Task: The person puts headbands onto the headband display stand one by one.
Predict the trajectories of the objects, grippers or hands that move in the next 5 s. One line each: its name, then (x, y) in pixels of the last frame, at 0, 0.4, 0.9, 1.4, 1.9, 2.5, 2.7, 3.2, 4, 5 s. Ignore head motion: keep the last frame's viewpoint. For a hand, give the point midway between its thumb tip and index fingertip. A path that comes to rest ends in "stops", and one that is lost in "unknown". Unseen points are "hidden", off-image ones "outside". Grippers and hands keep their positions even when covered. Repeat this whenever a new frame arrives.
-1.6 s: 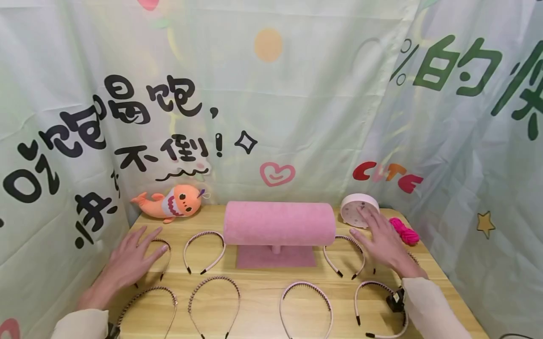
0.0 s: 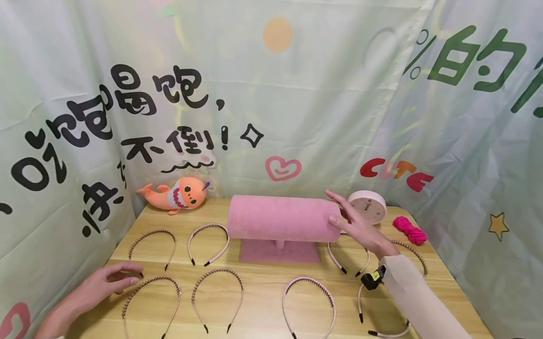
pink toothed headband: (152, 304) (152, 304) (152, 304) (154, 301) (151, 300) (149, 300) (147, 300) (146, 299) (146, 299) (147, 292)
left hand: (143, 276) (143, 288) (146, 290) (146, 287) (144, 286) (142, 281) (140, 282) (139, 281) (138, 280) (134, 273)

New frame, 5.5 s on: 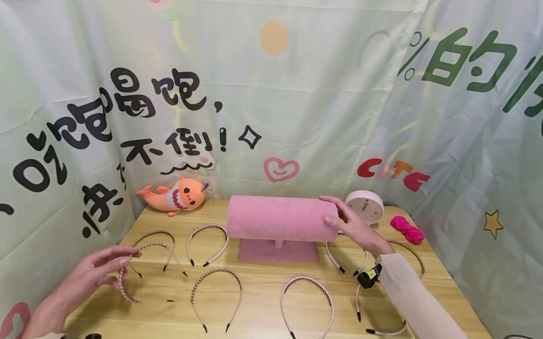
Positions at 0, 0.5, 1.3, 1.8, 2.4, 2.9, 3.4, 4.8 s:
pink toothed headband: (149, 273) (169, 238) (204, 222) (216, 217) (225, 215) (229, 216) (232, 216) (260, 217)
left hand: (134, 257) (156, 226) (197, 210) (213, 206) (226, 202) (234, 200) (236, 199) (266, 207)

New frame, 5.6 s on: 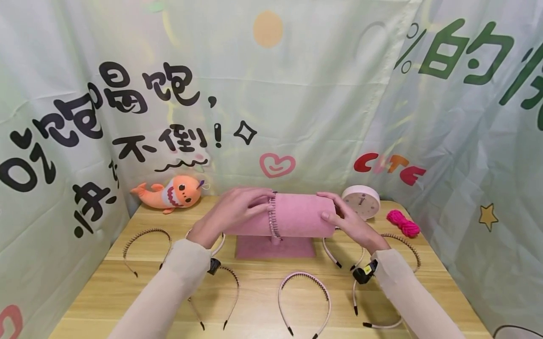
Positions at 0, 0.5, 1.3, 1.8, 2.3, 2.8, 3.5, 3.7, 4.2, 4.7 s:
left hand: (278, 203) (284, 203) (250, 202) (218, 213) (210, 245) (208, 271) (213, 277) (214, 277) (212, 273) (208, 271)

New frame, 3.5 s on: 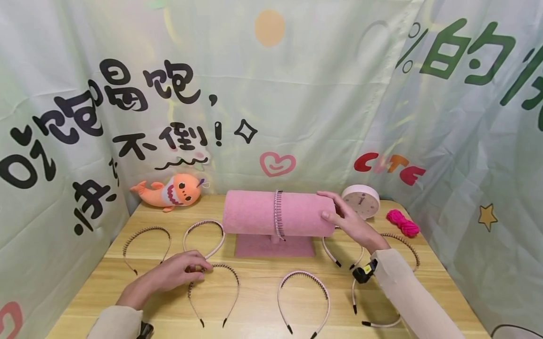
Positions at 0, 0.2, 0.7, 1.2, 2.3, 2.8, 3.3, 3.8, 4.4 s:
pink toothed headband: (214, 292) (214, 292) (215, 288) (209, 288) (202, 294) (205, 288) (206, 281) (200, 261) (199, 233)
left hand: (213, 276) (214, 275) (211, 271) (208, 269) (204, 267) (201, 268) (198, 263) (194, 244) (192, 218)

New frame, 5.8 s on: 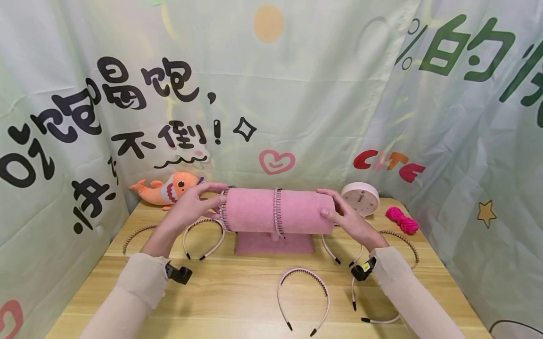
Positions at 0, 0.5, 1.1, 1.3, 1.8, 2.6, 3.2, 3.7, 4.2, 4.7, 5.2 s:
pink toothed headband: (224, 209) (227, 209) (230, 209) (235, 210) (250, 210) (266, 211) stops
left hand: (231, 194) (234, 194) (232, 197) (240, 197) (255, 199) (271, 199) (275, 198) (258, 191) (219, 191) (205, 201) (204, 216)

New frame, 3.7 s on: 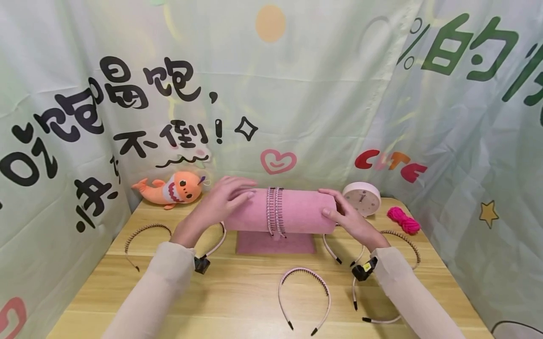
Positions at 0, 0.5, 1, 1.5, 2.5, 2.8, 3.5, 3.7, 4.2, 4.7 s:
left hand: (259, 190) (220, 190) (206, 200) (206, 216) (208, 226) (202, 225) (196, 226) (195, 227) (189, 227) (186, 226)

